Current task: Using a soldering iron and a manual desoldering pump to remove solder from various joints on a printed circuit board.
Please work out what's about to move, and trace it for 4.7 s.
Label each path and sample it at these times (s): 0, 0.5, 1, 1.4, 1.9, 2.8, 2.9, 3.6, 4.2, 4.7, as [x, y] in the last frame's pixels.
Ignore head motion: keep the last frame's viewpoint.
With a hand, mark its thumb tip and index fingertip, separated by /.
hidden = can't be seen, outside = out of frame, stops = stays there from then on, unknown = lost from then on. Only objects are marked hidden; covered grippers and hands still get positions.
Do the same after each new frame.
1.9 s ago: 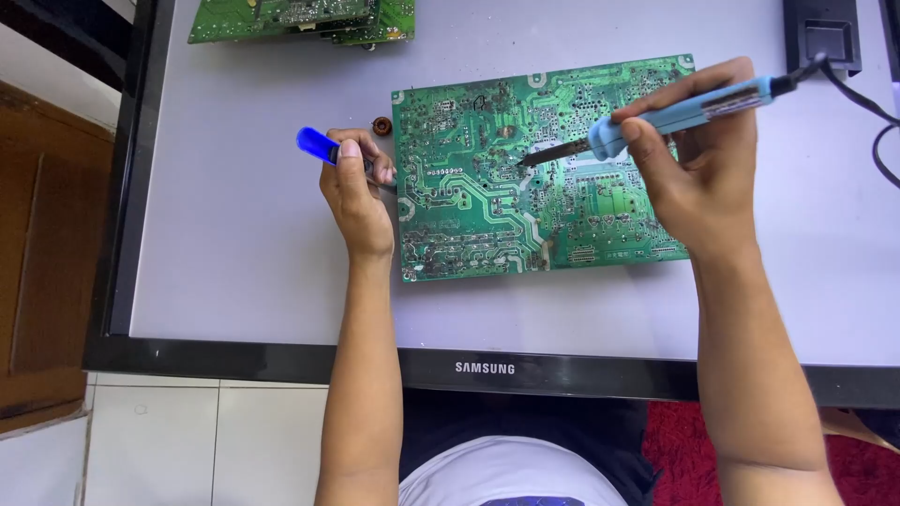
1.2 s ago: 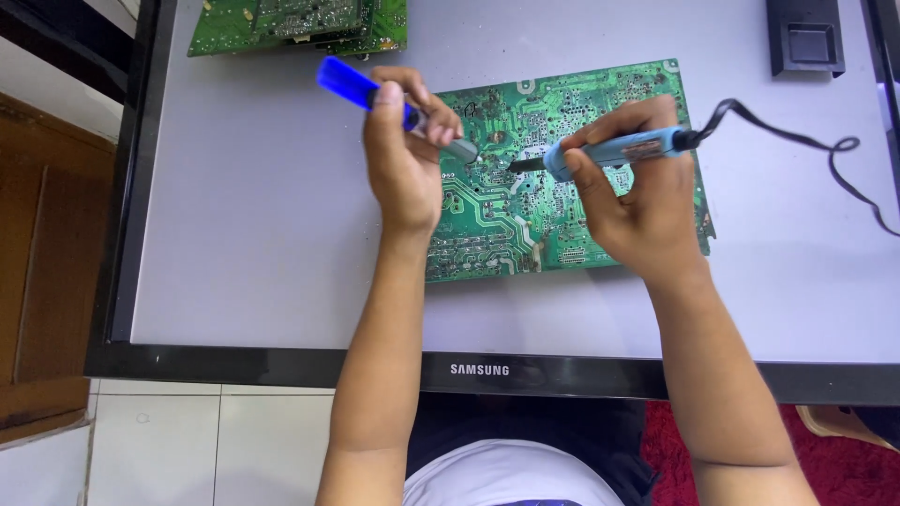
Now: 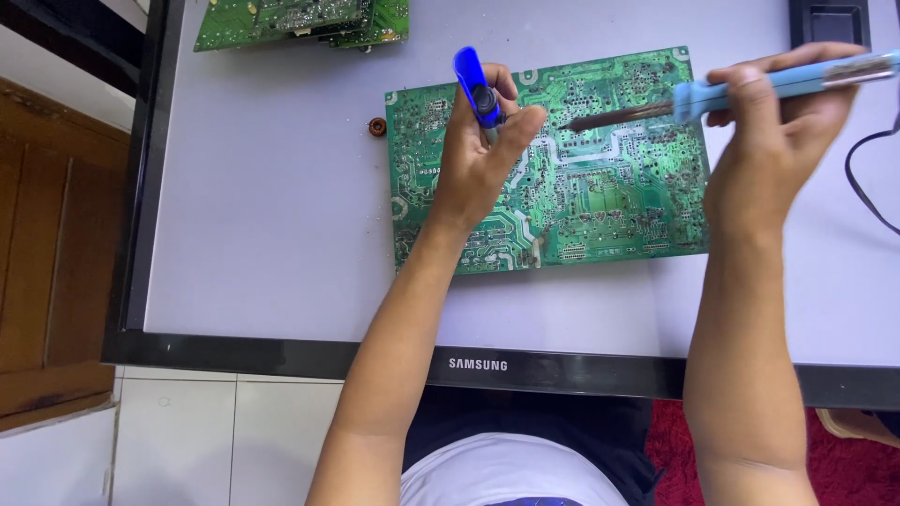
light blue soldering iron: [717, 97] [652, 106] [648, 112] [652, 108] [649, 104] [623, 105] [623, 107] [644, 107] stops
blue and silver desoldering pump: [485, 110] [335, 132] [318, 149] [334, 149] [330, 145] [329, 146] stops
left hand: [538, 113]/[517, 103] [344, 114]/[359, 112] [274, 144]/[338, 159] [308, 128]/[359, 158] [335, 128]/[360, 134] [330, 129]/[353, 149] stops
right hand: [743, 71]/[788, 66] [671, 81]/[707, 71] [671, 97]/[697, 76] [674, 80]/[706, 73] [670, 70]/[704, 72] [639, 73]/[668, 82] [642, 74]/[663, 85] [660, 88]/[687, 81] [669, 90]/[696, 84] [671, 78]/[700, 80]

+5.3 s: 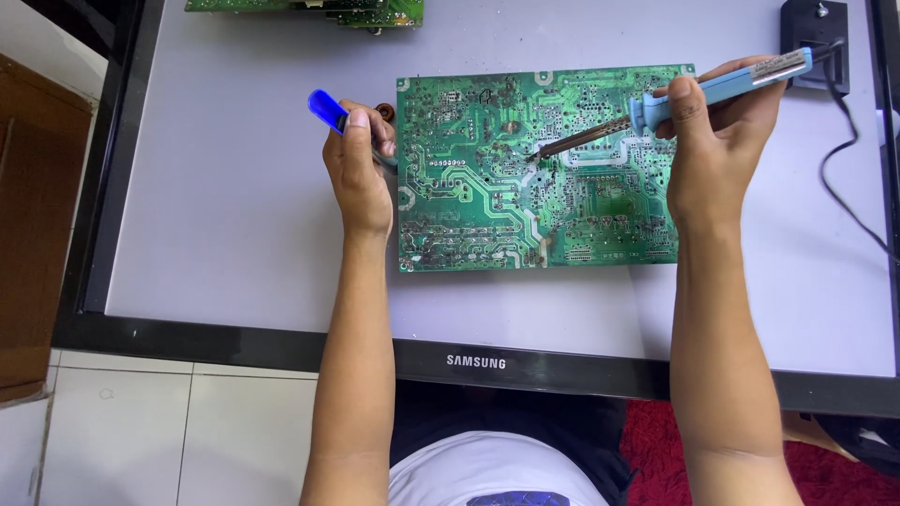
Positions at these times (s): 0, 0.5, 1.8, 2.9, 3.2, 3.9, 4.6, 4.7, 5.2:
light blue soldering iron: [661, 110] [659, 115] [717, 114] [669, 125] [668, 127] [666, 119] [667, 126] [668, 127] [700, 135]
blue and silver desoldering pump: [353, 132] [354, 134] [527, 105] [354, 137] [352, 124] [282, 130] [462, 93] [475, 90] [509, 93]
left hand: [359, 114]/[377, 139] [356, 113]/[374, 136] [564, 98]/[551, 107] [310, 108]/[373, 143] [357, 104]/[390, 102] [250, 107]/[290, 116] [466, 67]/[488, 92] [481, 67]/[501, 93] [524, 70]/[541, 96]
right hand: [685, 74]/[716, 79] [678, 76]/[713, 86] [752, 83]/[784, 84] [673, 102]/[715, 97] [673, 108]/[713, 99] [690, 91]/[719, 94] [685, 113]/[721, 97] [684, 121]/[721, 99] [725, 126]/[761, 103]

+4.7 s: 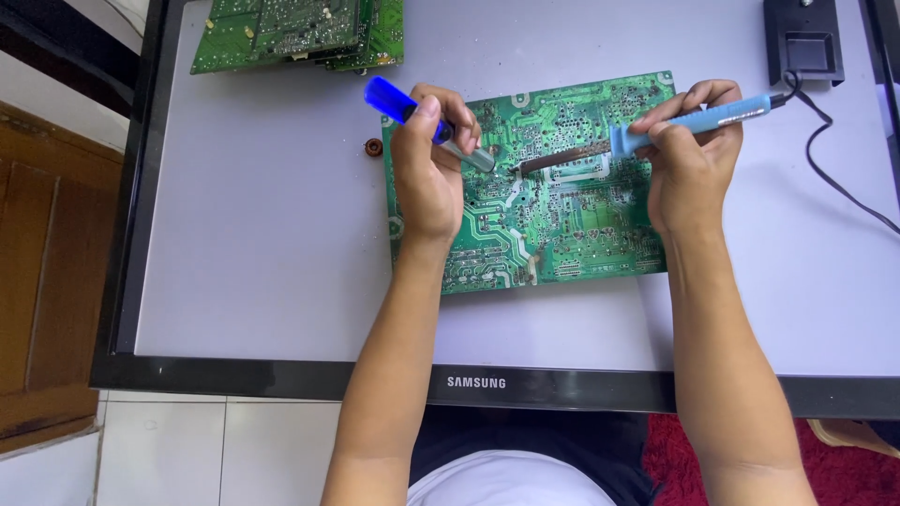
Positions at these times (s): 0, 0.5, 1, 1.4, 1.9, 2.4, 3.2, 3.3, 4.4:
light blue soldering iron: [641, 136] [673, 143] [681, 129] [641, 130] [647, 131] [643, 128] [609, 141] [607, 140] [641, 124]
blue and silver desoldering pump: [433, 128] [469, 126] [470, 106] [292, 158] [326, 170] [346, 153] [334, 162] [331, 164] [317, 171]
left hand: [435, 107]/[460, 127] [480, 103]/[501, 124] [502, 91]/[505, 82] [261, 141]/[305, 145] [283, 144]/[344, 174] [352, 135]/[375, 138] [332, 145]/[356, 162] [327, 147]/[354, 165] [309, 156]/[338, 173]
right hand: [657, 129]/[690, 106] [696, 131]/[729, 106] [707, 110]/[735, 93] [666, 110]/[684, 105] [669, 109]/[695, 103] [665, 94]/[698, 99] [591, 122]/[634, 121] [590, 119]/[627, 118] [659, 96]/[673, 103]

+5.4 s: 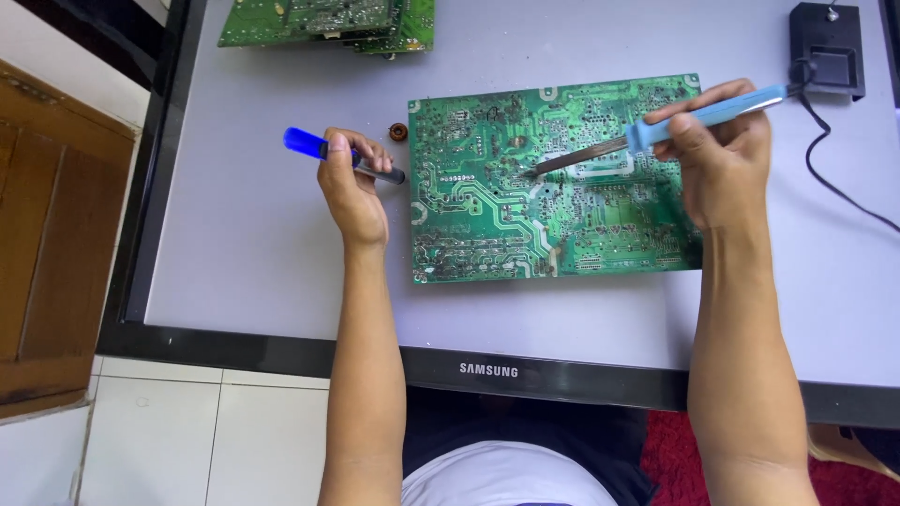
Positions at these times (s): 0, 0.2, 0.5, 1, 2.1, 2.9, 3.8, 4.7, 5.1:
light blue soldering iron: [658, 132] [667, 126] [679, 121] [664, 126] [673, 125] [659, 95] [630, 97] [668, 104] [702, 96]
blue and silver desoldering pump: [346, 156] [343, 157] [344, 156] [352, 154] [463, 120] [396, 139] [409, 136] [499, 121] [523, 110]
left hand: [341, 141]/[366, 160] [337, 141]/[361, 159] [337, 139]/[362, 158] [345, 139]/[370, 158] [461, 97]/[481, 124] [368, 120]/[400, 136] [389, 119]/[420, 136] [501, 99]/[513, 121] [529, 93]/[547, 108]
right hand: [668, 114]/[692, 111] [685, 102]/[711, 108] [699, 93]/[724, 99] [684, 99]/[709, 102] [695, 103]/[720, 103] [638, 81]/[680, 73] [609, 82]/[650, 78] [678, 72]/[709, 78] [724, 58]/[756, 66]

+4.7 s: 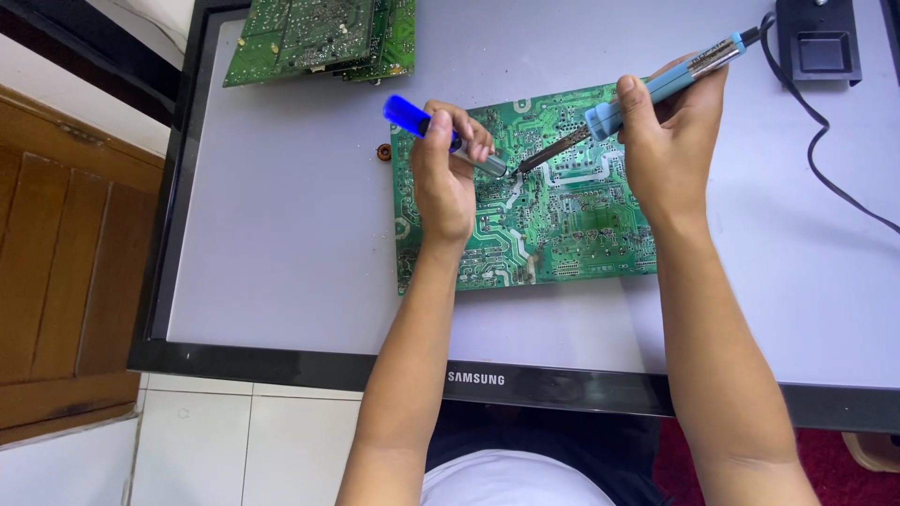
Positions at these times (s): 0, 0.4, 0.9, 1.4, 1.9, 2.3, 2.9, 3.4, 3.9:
light blue soldering iron: [623, 110] [655, 99] [638, 102] [625, 114] [631, 108] [617, 107] [609, 123] [616, 124] [621, 133]
blue and silver desoldering pump: [449, 139] [474, 127] [386, 130] [313, 180] [340, 177] [350, 173] [346, 172] [343, 173] [338, 173]
left hand: [446, 119]/[465, 138] [475, 111]/[500, 123] [404, 106]/[406, 96] [277, 171]/[332, 182] [303, 161]/[358, 186] [334, 148]/[379, 176] [339, 151]/[375, 167] [339, 156]/[362, 170] [336, 156]/[357, 155]
right hand: [628, 78]/[660, 81] [672, 61]/[705, 66] [656, 65]/[687, 70] [643, 84]/[669, 77] [646, 77]/[674, 75] [621, 74]/[656, 77] [596, 104]/[631, 93] [615, 113]/[640, 93] [632, 135]/[649, 120]

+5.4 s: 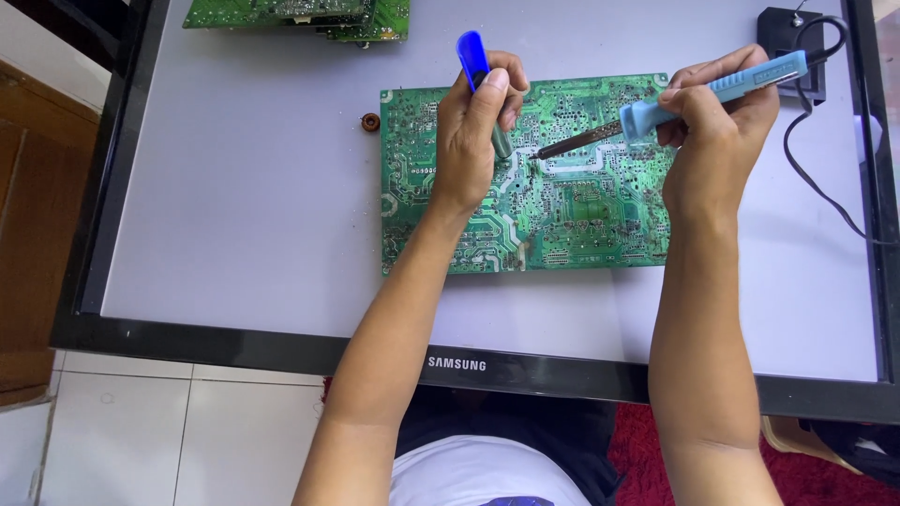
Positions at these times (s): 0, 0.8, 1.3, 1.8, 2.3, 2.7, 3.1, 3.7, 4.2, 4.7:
light blue soldering iron: [661, 112] [681, 91] [630, 102] [632, 103] [632, 119] [632, 105] [630, 116] [630, 118] [634, 113] [645, 113]
blue and silver desoldering pump: [487, 103] [426, 78] [280, 144] [323, 139] [325, 138] [324, 141] [324, 139] [384, 85] [458, 83] [482, 79]
left hand: [499, 77]/[525, 88] [442, 53]/[451, 42] [197, 127]/[297, 150] [312, 115]/[350, 127] [326, 117]/[346, 132] [324, 124]/[344, 138] [324, 121]/[343, 134] [389, 64]/[416, 80] [466, 59]/[487, 76] [498, 72]/[518, 92]
right hand: [670, 97]/[695, 93] [710, 60]/[733, 62] [655, 66]/[671, 76] [653, 77]/[680, 73] [658, 115]/[673, 100] [657, 78]/[674, 88] [653, 100]/[669, 95] [652, 99]/[669, 95] [660, 86]/[678, 84] [670, 83]/[692, 82]

